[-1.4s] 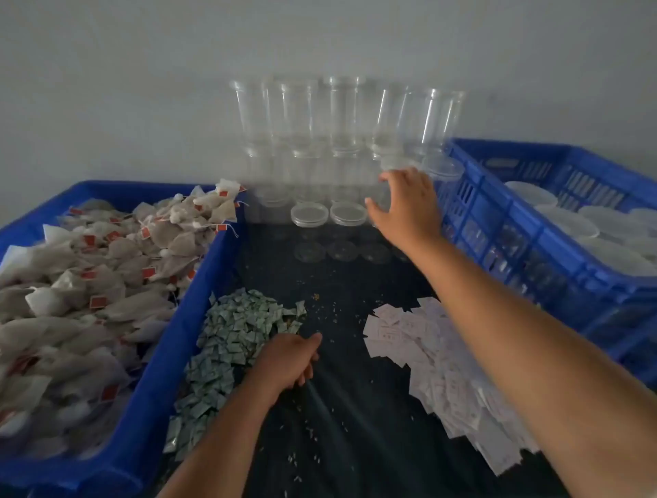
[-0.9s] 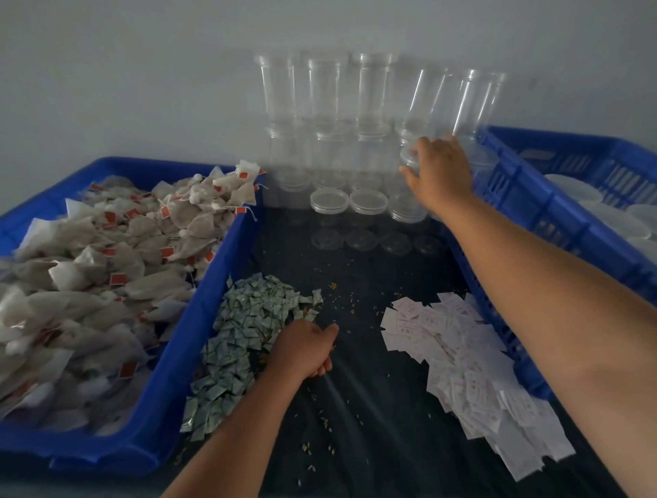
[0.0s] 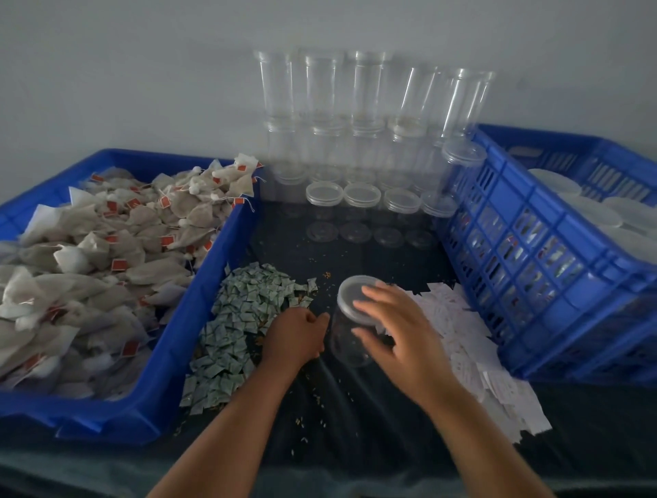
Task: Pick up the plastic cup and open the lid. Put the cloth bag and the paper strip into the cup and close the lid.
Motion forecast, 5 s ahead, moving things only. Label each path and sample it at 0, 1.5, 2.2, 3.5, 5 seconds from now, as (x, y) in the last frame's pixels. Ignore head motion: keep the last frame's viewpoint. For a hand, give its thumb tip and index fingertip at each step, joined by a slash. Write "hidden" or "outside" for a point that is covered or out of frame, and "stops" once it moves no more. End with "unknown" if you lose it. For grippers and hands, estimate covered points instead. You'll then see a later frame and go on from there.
clear plastic cup: (355, 329) (364, 349) (388, 330) (360, 347) (357, 349)
clear round plastic lid: (362, 298) (359, 331) (313, 290) (322, 339) (322, 339)
left hand: (323, 312)/(318, 340) (396, 319)/(350, 292) (312, 246)/(318, 255) (183, 287)/(170, 284) (373, 298)/(354, 304)
right hand: (356, 329)/(361, 298) (323, 364)/(360, 321) (357, 341)/(397, 307) (338, 367)/(364, 322) (331, 369)/(359, 322)

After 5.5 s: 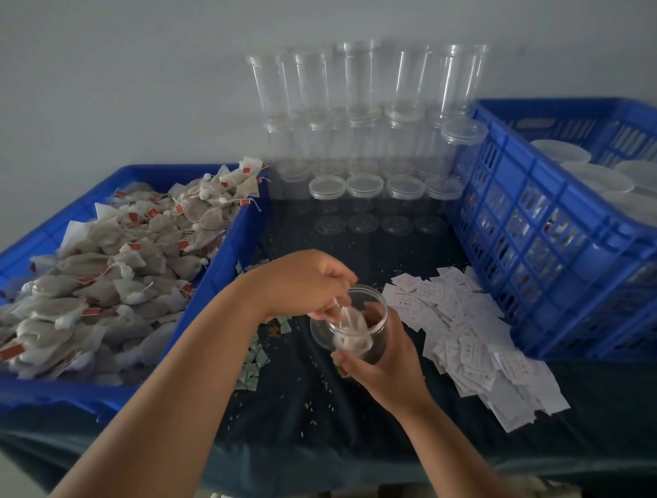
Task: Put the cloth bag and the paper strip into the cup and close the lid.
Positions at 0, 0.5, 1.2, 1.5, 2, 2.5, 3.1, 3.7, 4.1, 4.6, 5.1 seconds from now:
bunch of white cloth bags: (351, 331) (351, 336) (344, 341) (346, 340) (348, 338) (351, 344) (351, 347) hidden hidden hidden hidden
bunch of white cloth bags: hidden hidden (164, 278) (157, 267) (318, 260) (354, 281) (346, 301) (371, 336) (369, 335) (364, 336) (362, 333)
left hand: (346, 282)/(363, 280) (213, 255)/(228, 244) (173, 273)/(169, 292) (153, 239)/(148, 265) (321, 244)/(307, 249) (359, 258)/(342, 261) (360, 276)/(347, 264) (382, 316)/(353, 346) (401, 346)/(394, 299) (392, 363)/(356, 344) (280, 306)/(275, 302)

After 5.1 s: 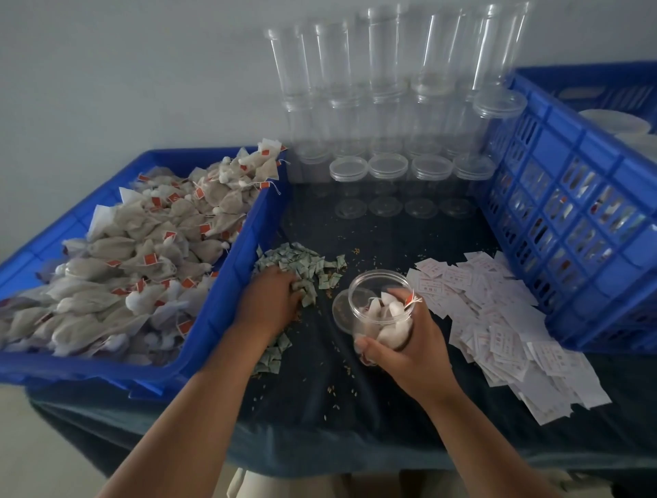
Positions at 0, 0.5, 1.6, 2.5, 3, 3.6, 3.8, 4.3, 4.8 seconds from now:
clear plastic cup: (381, 313) (379, 317) (426, 328) (424, 325) (425, 331) (416, 332) (413, 335) (424, 336) (426, 339)
clear round plastic lid: (348, 309) (348, 309) (348, 309) (348, 309) (356, 301) (368, 289) (392, 288) (430, 315) (430, 323)
bunch of white cloth bags: (386, 319) (384, 323) (428, 333) (431, 332) (430, 340) (430, 342) (427, 346) hidden hidden
small green sachet: hidden (364, 282) (439, 316) (440, 312) (432, 312) (424, 313) (424, 316) hidden hidden
white paper slip: hidden hidden hidden (411, 262) (423, 313) (408, 326) (403, 330) hidden hidden
left hand: (301, 291)/(296, 287) (367, 263)/(369, 262) (433, 292)/(428, 286) (411, 253)/(407, 271) (402, 297)/(433, 302) (378, 290)/(377, 281) (404, 296)/(410, 267) (460, 353)/(461, 297) (463, 353)/(459, 335)
right hand: (357, 341)/(389, 296) (353, 343)/(386, 293) (395, 355)/(433, 300) (393, 351)/(429, 307) (392, 353)/(428, 305) (389, 360)/(421, 309) (388, 358)/(415, 305) (391, 357)/(410, 310) (395, 362)/(412, 312)

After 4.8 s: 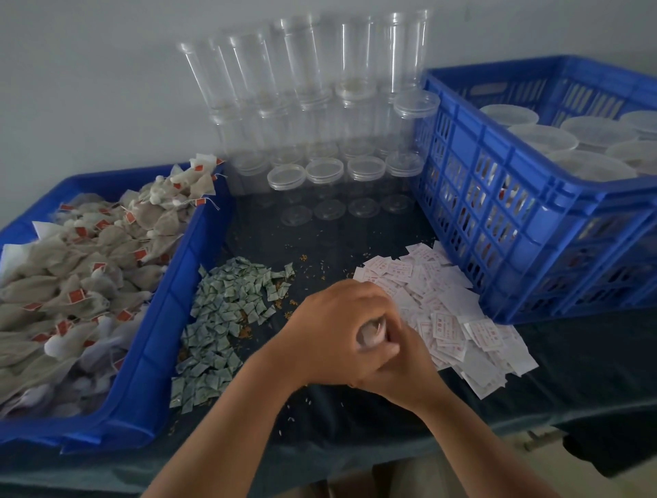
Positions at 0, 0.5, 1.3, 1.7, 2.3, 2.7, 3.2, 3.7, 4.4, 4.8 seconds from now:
clear plastic cup: (370, 337) (379, 340) (371, 333) (460, 260) (599, 27) (551, 111) hidden hidden hidden hidden
clear round plastic lid: (364, 322) (370, 326) (375, 313) (543, 193) outside (570, 74) hidden hidden hidden hidden
bunch of white cloth bags: hidden hidden hidden (456, 263) (594, 41) hidden hidden hidden hidden hidden
clear plastic cup: (409, 50) (409, 50) (409, 50) (409, 50) (409, 50) (409, 50) (409, 50) (409, 50) (409, 50) (387, 80)
clear round plastic lid: (410, 15) (410, 15) (410, 15) (410, 15) (410, 15) (410, 15) (410, 15) (410, 15) (410, 15) (371, 93)
left hand: (399, 346)/(395, 329) (416, 345)/(390, 332) (402, 320)/(406, 286) (461, 101)/(487, 122) (558, 141)/(583, 151) (566, 139)/(580, 148) (568, 142)/(588, 143) (351, 277)/(338, 303) (339, 298)/(333, 313) (339, 301)/(333, 312)
right hand: (343, 364)/(353, 313) (348, 367)/(352, 334) (339, 359)/(365, 288) (431, 262)/(455, 167) outside (536, 100)/(569, 68) (523, 69)/(539, 66) (372, 199)/(375, 180) (392, 126)/(414, 104) (384, 124)/(425, 76)

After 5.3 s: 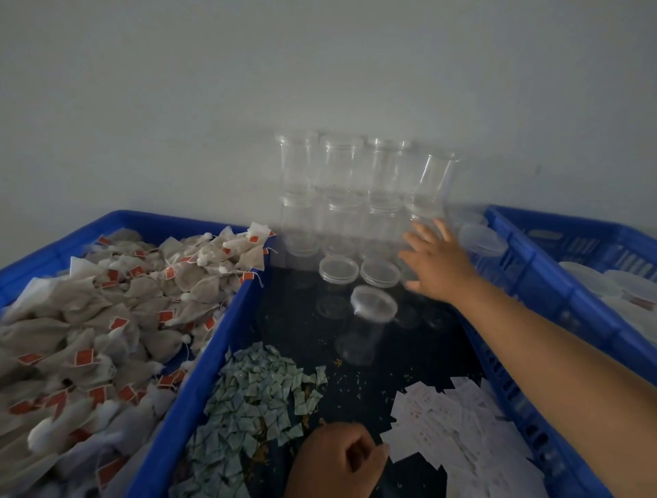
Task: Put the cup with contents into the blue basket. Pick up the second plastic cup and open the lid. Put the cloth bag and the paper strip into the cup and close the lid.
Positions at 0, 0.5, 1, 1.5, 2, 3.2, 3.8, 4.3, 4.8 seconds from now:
clear plastic cup: (364, 329) (261, 415) (265, 399) (416, 451) (419, 494) (398, 480) (404, 486) outside (385, 494)
clear round plastic lid: (374, 304) (224, 444) (231, 419) (435, 433) (423, 484) (379, 433) (338, 478) (326, 485) (326, 485)
left hand: (389, 446)/(377, 457) (356, 451)/(337, 466) (359, 452)/(341, 463) (340, 405)/(341, 426) outside/(448, 463) (390, 433)/(378, 397) (335, 429)/(321, 404) (128, 418)/(122, 402) (166, 339)/(153, 346)
right hand: (411, 283)/(402, 250) (276, 427)/(282, 389) (284, 417)/(263, 347) (377, 475)/(419, 420) (352, 493)/(390, 435) outside/(402, 433) outside/(398, 442) outside/(382, 457) outside/(380, 449)

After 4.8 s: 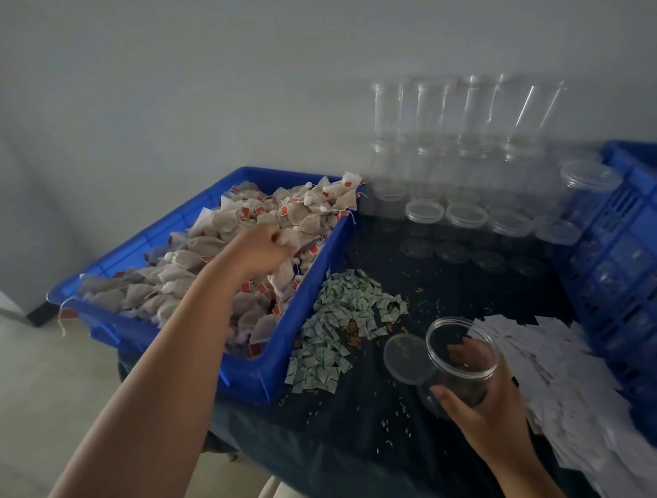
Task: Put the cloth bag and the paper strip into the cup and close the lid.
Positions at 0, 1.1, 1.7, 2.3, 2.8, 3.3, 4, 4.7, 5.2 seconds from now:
bunch of white cloth bags: (286, 257) (463, 354) (448, 378) (449, 379) (447, 378) (446, 388) hidden hidden hidden
bunch of white cloth bags: hidden hidden hidden (271, 248) (379, 266) (447, 342) (459, 340) (454, 361) (454, 359)
left hand: (290, 248)/(282, 252) (464, 356)/(469, 309) (271, 298)/(276, 285) (264, 237)/(264, 259) (395, 257)/(390, 264) (473, 316)/(447, 324) (472, 319)/(481, 301) (483, 312)/(487, 335) (380, 332)/(373, 310)
right hand: (431, 396)/(455, 344) (429, 387)/(462, 342) (425, 390)/(454, 345) (427, 393)/(451, 350) (436, 387)/(458, 343) (428, 383)/(458, 343) (429, 384)/(460, 342) stops

